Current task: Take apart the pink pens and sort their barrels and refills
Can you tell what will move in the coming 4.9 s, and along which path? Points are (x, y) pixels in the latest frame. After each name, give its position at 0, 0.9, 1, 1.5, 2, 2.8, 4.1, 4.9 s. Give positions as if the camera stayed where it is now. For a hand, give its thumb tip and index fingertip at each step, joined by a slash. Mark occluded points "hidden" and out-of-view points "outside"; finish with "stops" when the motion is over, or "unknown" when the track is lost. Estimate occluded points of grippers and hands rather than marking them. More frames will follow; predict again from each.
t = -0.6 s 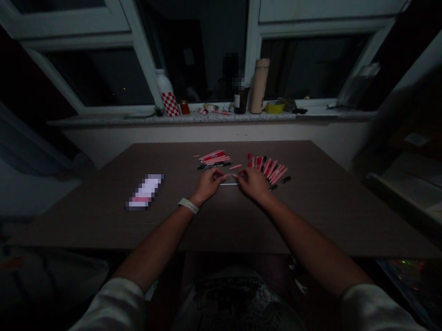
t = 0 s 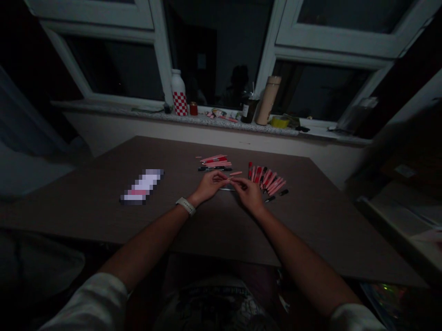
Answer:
right hand: (233, 183)/(230, 180) (239, 177)/(240, 177) (238, 178)/(239, 177) (240, 178)/(241, 177) (237, 178)/(237, 177) (234, 182)/(234, 180) (239, 181)/(238, 181) (239, 179)/(240, 182)

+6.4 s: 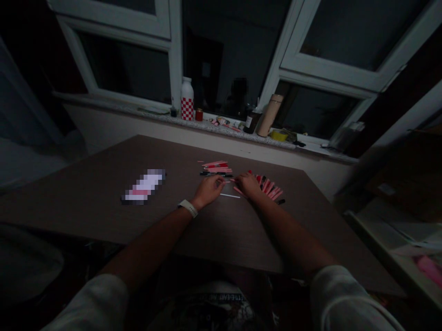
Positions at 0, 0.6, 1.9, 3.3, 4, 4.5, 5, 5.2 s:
thin refill with pink end: (225, 180) (224, 180) (222, 177) (210, 177) stops
left hand: (225, 183)/(225, 182) (228, 183)/(228, 182) (223, 180)/(222, 180) (207, 178)/(204, 178) stops
right hand: (236, 185)/(236, 182) (233, 184)/(230, 179) (240, 184)/(236, 183) (240, 187)/(236, 187) (248, 190)/(246, 188) (247, 191)/(244, 191) (254, 186)/(256, 179) (254, 187)/(255, 181)

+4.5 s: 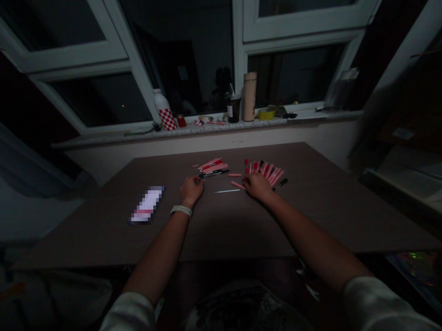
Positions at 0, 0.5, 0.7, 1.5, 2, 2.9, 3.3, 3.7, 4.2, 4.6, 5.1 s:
red pen with clear barrel: (247, 166) (247, 166) (247, 166) (247, 166) (248, 168) (227, 168) (233, 175) (238, 176) stops
red pen cap: hidden hidden hidden hidden hidden (228, 179) (222, 181) (223, 182) (223, 183) (219, 183) (218, 181)
red pen grip section: hidden hidden hidden hidden hidden (225, 159) (238, 170) (244, 171) stops
left hand: (203, 181)/(200, 181) (203, 181)/(200, 181) (203, 181)/(201, 181) (204, 180)/(201, 181) (203, 181)/(201, 181) (225, 184)/(227, 178) (224, 184)/(227, 178) (225, 185)/(229, 179) (227, 185)/(227, 185) (225, 182)/(225, 184) (224, 181)/(224, 183)
right hand: (245, 182)/(243, 182) (251, 175)/(251, 168) (251, 176)/(252, 170) (251, 177)/(253, 173) (253, 171)/(254, 168) (230, 185)/(227, 179) (227, 187)/(224, 184) (234, 174)/(236, 180) (237, 174)/(238, 177) stops

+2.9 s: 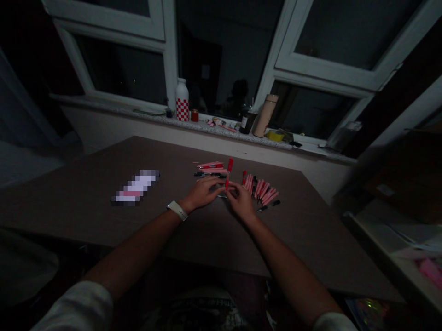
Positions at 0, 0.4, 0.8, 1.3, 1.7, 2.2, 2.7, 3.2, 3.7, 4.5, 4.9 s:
red pen with clear barrel: (229, 174) (232, 182) (236, 185) (239, 183) (239, 182) (239, 182) (238, 183) (238, 183) (241, 182) (235, 187) (233, 187)
red pen cap: (227, 185) (221, 185) (222, 186) (221, 187) (218, 186) (217, 184) (214, 186) (214, 187) hidden hidden hidden
red pen grip section: (230, 165) (239, 179) (245, 182) (245, 181) (244, 182) (244, 182) (242, 182) (242, 182) (248, 182) (240, 185) (240, 186)
right hand: (227, 191)/(226, 184) (224, 192)/(221, 189) (235, 181)/(234, 188) (238, 182)/(237, 186) (237, 181)/(237, 184) (238, 181)/(235, 184) (236, 181)/(233, 184) (237, 182)/(234, 185) (242, 180)/(243, 181) (233, 185)/(233, 189) (234, 185)/(233, 189)

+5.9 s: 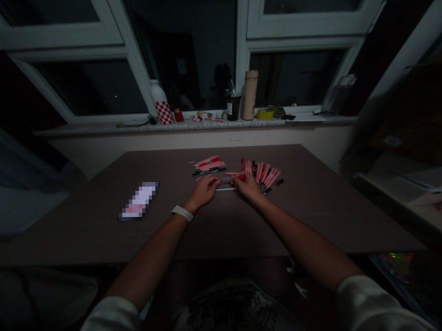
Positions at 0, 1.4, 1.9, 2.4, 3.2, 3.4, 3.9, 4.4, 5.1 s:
red pen with clear barrel: (230, 178) (219, 180) (219, 180) (216, 176) (218, 176) (215, 177) (210, 180) stops
red pen grip section: (241, 177) (232, 180) stops
red ink refill: hidden hidden hidden hidden (227, 174) (231, 173) (235, 169) (237, 174) (239, 172)
left hand: (220, 181)/(222, 182) (219, 181)/(221, 181) (219, 181)/(221, 181) (215, 176)/(218, 175) (219, 180)/(224, 177) (217, 178)/(218, 173) (213, 183)/(213, 181) stops
right hand: (233, 177)/(234, 178) (230, 186)/(229, 183) (229, 190)/(229, 187) (227, 185)/(229, 174) (232, 176)/(229, 175) (238, 171)/(237, 171) (246, 166)/(244, 169) (245, 171)/(243, 171) (245, 172)/(246, 172)

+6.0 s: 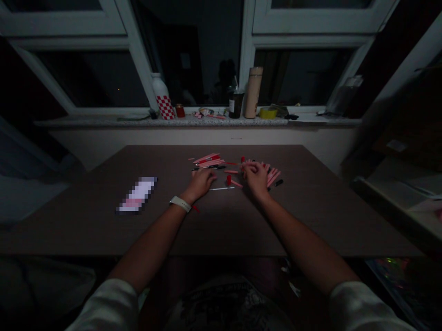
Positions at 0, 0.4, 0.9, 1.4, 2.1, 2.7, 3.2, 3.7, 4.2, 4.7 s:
red pen with clear barrel: (213, 175) (214, 169) (215, 168) (213, 169) (212, 171) (205, 169) (199, 180) (201, 177) (202, 174) (201, 174)
red ink refill: (235, 165) (232, 167) (232, 167) (229, 169) (225, 171) (220, 177) (219, 182) (219, 189) stops
left hand: (216, 177)/(215, 177) (212, 171)/(216, 170) (212, 171)/(215, 169) (212, 171)/(214, 171) (213, 172)/(212, 169) (212, 170)/(214, 163) (207, 209)/(209, 208) (206, 187)/(211, 187) (199, 176)/(198, 174) (203, 180)/(202, 180)
right hand: (244, 165)/(245, 166) (241, 165)/(242, 168) (240, 165)/(242, 168) (240, 165)/(241, 168) (235, 170)/(236, 171) (220, 187)/(219, 186) (216, 191)/(217, 193) (216, 194)/(216, 197) stops

